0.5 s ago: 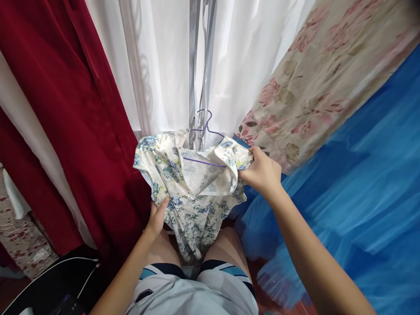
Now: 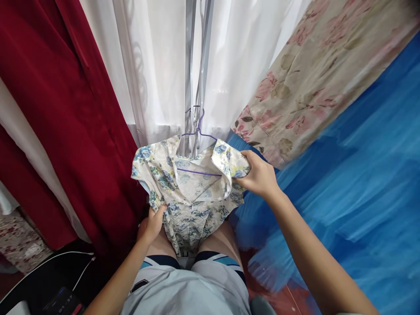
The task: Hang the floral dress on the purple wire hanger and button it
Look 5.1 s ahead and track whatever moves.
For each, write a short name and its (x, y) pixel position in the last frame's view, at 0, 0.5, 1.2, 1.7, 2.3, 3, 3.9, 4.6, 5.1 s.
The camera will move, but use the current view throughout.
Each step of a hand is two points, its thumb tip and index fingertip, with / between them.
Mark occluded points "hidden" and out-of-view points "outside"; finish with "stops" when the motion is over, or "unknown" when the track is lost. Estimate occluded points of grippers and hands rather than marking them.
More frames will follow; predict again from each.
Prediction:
white dress with blue flowers: (190, 196) (189, 195) (189, 193) (190, 194) (199, 186) (199, 192) (212, 184) (198, 222) (221, 224)
right hand: (236, 173)/(239, 154) (192, 222)/(191, 226) (192, 219)/(195, 224) (197, 219)/(203, 227) (205, 203)/(211, 211) (203, 153)/(207, 159) (228, 176)/(230, 180) (207, 228)/(202, 217) (238, 187)/(233, 190)

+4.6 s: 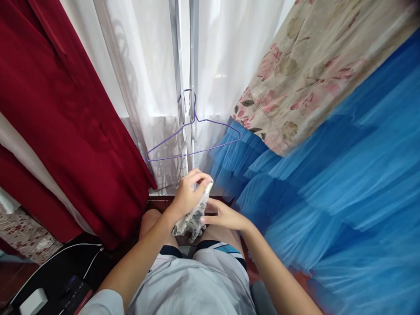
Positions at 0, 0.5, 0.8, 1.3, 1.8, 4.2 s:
white dress with blue flowers: (193, 214) (217, 217) (201, 195) (184, 186) (184, 188) (196, 183)
right hand: (203, 220)/(199, 209) (234, 177)/(230, 180) (233, 161)/(233, 162) (212, 157)/(211, 160) (207, 156)/(209, 160) unknown

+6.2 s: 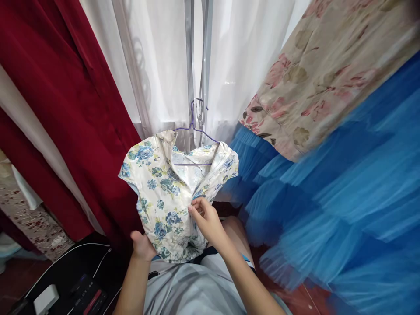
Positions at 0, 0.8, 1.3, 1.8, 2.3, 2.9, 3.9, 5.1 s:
white dress with blue flowers: (176, 194) (189, 185) (188, 179) (193, 185) (192, 173) (209, 196) (217, 185) (194, 185)
left hand: (160, 221)/(167, 206) (196, 220)/(193, 208) (199, 218)/(200, 222) (188, 167)/(190, 158) (149, 131)/(148, 134) (184, 167)/(182, 171) (187, 192)/(191, 194) (160, 134)/(159, 136)
right hand: (191, 208)/(191, 206) (196, 213)/(200, 218) (196, 158)/(198, 165) (201, 142)/(203, 149) (198, 164)/(202, 169) (232, 191)/(235, 198) (226, 135)/(227, 141) unknown

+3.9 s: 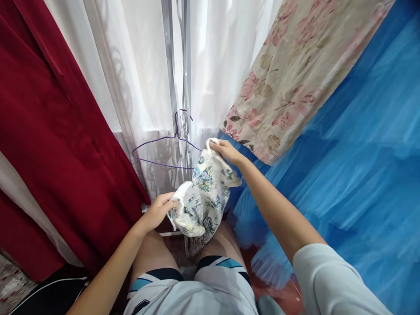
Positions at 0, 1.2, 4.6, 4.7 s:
white dress with blue flowers: (206, 194) (184, 195) stops
left hand: (177, 204)/(181, 206) (145, 145)/(145, 147) (173, 232)/(173, 225) (161, 226)/(158, 220)

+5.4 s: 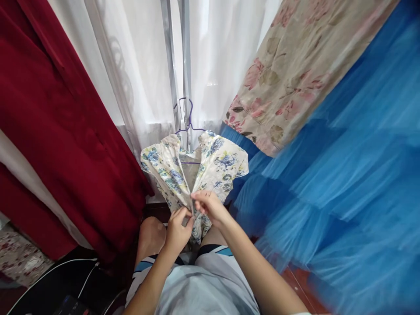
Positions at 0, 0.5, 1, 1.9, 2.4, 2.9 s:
white dress with blue flowers: (193, 177) (187, 185) (192, 179) (214, 187) (217, 229) (196, 212)
left hand: (193, 219)/(192, 223) (191, 197)/(193, 196) (157, 137)/(159, 138) (212, 189)/(214, 195) (202, 235)/(203, 235) (152, 190)/(153, 187)
right hand: (192, 193)/(196, 202) (188, 144)/(192, 154) (197, 163)/(200, 168) (210, 216)/(209, 198) (226, 204)/(225, 205) (223, 188)/(219, 184)

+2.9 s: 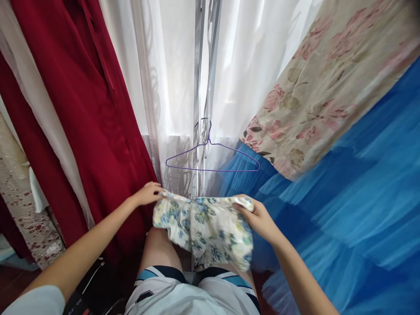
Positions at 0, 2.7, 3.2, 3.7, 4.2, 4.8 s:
white dress with blue flowers: (206, 227) hidden hidden (189, 201) stops
purple wire hanger: (211, 156) hidden hidden (198, 158) stops
right hand: (236, 206)/(231, 202) (270, 270)/(236, 237) (234, 219)/(224, 226) (202, 231)/(205, 228) (206, 231)/(204, 228) (203, 230)/(206, 236)

